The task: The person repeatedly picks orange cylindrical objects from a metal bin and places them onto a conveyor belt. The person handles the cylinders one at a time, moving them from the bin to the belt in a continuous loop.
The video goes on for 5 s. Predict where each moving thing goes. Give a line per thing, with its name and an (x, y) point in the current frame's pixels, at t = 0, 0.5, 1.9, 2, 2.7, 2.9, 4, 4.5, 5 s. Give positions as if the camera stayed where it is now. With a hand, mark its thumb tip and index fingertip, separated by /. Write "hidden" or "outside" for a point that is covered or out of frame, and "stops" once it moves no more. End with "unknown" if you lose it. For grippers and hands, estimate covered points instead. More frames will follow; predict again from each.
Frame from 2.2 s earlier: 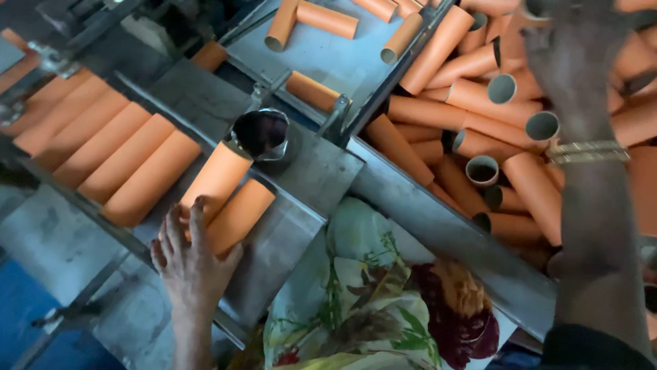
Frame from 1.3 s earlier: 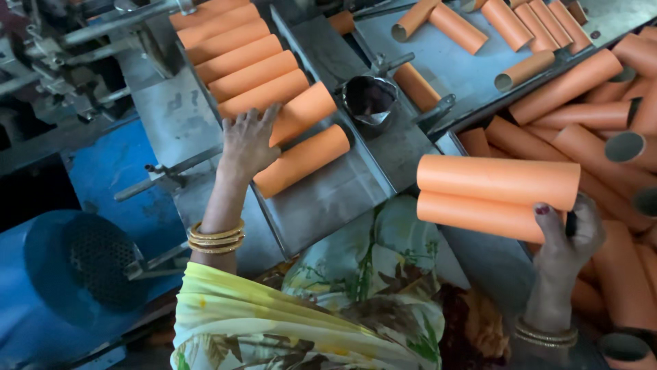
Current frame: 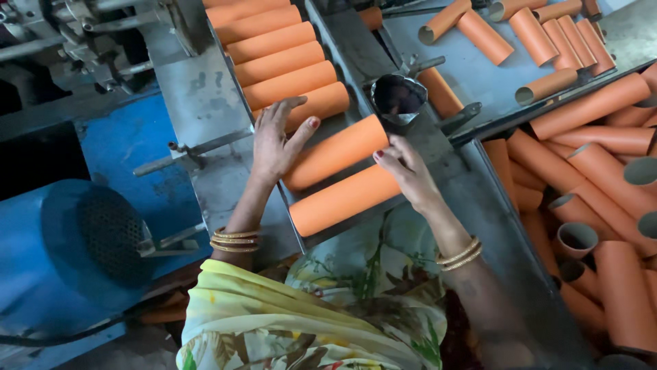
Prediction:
orange cardboard tube: (308, 107) (303, 71) stops
orange cardboard tube: (336, 152) (319, 116) (333, 95) (334, 92) (398, 62) stops
orange cardboard tube: (346, 199) (370, 179) (352, 121) (355, 117) (413, 83) stops
orange cardboard tube: hidden hidden (590, 154) (611, 162) (354, 137) (319, 124) (311, 56) stops
orange cardboard tube: hidden hidden hidden hidden hidden hidden (576, 173) (399, 181) (343, 101)
orange cardboard tube: hidden hidden hidden hidden hidden hidden (617, 178) (465, 188) (500, 252)
left hand: (315, 122)/(303, 100) (316, 126)/(305, 103) (315, 145)/(306, 109) (320, 143)/(310, 110) (325, 167)/(338, 112) (293, 151)/(299, 104) (386, 206)/(394, 149) (336, 200)/(351, 157) (339, 166)/(335, 117)
right hand: (380, 156)/(380, 142) (409, 145)/(407, 131) (596, 155)/(625, 140) (600, 170)/(622, 172) (523, 194)/(530, 159) (541, 219)/(541, 184) (592, 220)/(584, 203) (492, 237)/(498, 234) (548, 295)/(560, 296)

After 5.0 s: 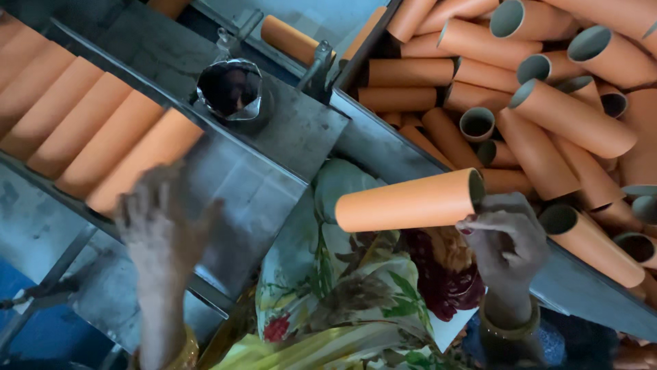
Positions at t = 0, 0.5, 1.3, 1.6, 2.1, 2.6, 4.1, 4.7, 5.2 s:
orange cardboard tube: (147, 161) (102, 143) (102, 143) (102, 143) (102, 143) (102, 143) (102, 143) (102, 143) hidden
orange cardboard tube: (409, 201) (249, 173) (166, 164) (167, 172) (157, 165) (132, 155) (139, 117) stops
orange cardboard tube: hidden hidden hidden hidden hidden (415, 77) (168, 155) (127, 135) (127, 135)
orange cardboard tube: hidden hidden hidden hidden hidden hidden (552, 199) (353, 201) (161, 155)
left hand: (223, 201)/(177, 161) (240, 230)/(212, 170) (188, 203)/(147, 171) (192, 202)/(151, 172) (188, 202)/(148, 174) (191, 201)/(151, 173) (156, 195)/(126, 157) (313, 224)/(320, 180) (169, 191)/(124, 164)
right hand: (464, 219)/(473, 217) (393, 107)/(386, 100) (390, 103)/(383, 96) (380, 102)/(375, 96) (395, 104)/(393, 97) (412, 90)/(421, 79) (546, 227)/(580, 188) (373, 206)/(361, 159) (424, 103)/(433, 85)

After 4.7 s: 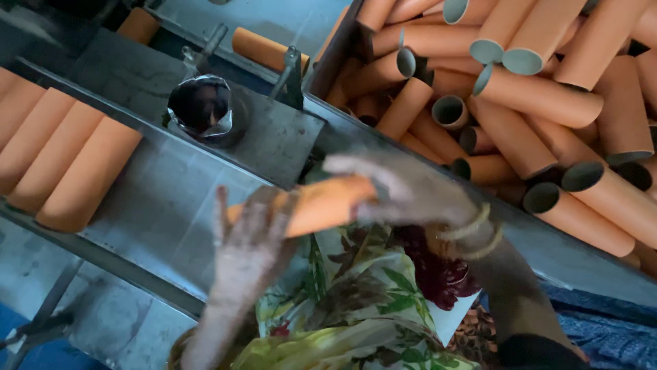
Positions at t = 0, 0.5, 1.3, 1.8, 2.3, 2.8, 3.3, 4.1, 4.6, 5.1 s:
orange cardboard tube: (308, 208) (133, 178) (49, 157) stops
orange cardboard tube: hidden hidden (362, 142) (192, 191) (120, 170) (82, 175) stops
orange cardboard tube: hidden hidden (340, 107) (347, 188) (368, 194) (277, 193) (152, 180) hidden hidden hidden
orange cardboard tube: (505, 25) (505, 25) (505, 25) (505, 25) (505, 25) (505, 25) (513, 17) (191, 179) (137, 189) (125, 182)
orange cardboard tube: (544, 31) (544, 31) (544, 31) (544, 31) (544, 31) (544, 31) (561, 13) (230, 211) (182, 205) (169, 193)
left hand: (295, 230)/(295, 186) (149, 212)/(99, 190) (259, 231)/(210, 178) (203, 233)/(158, 183) (144, 202)/(97, 178) (266, 227)/(243, 173) (158, 217)/(118, 186) (207, 229)/(138, 183) (187, 238)/(138, 185) (178, 223)/(129, 184)
right hand: (350, 206)/(333, 160) (401, 96)/(408, 78) (410, 157)/(407, 156) (389, 195)/(387, 193) (412, 197)/(413, 196) (390, 159)/(360, 151) (504, 59)/(512, 54) (290, 157)/(270, 144) (286, 134)/(272, 119) (500, 90)/(504, 68)

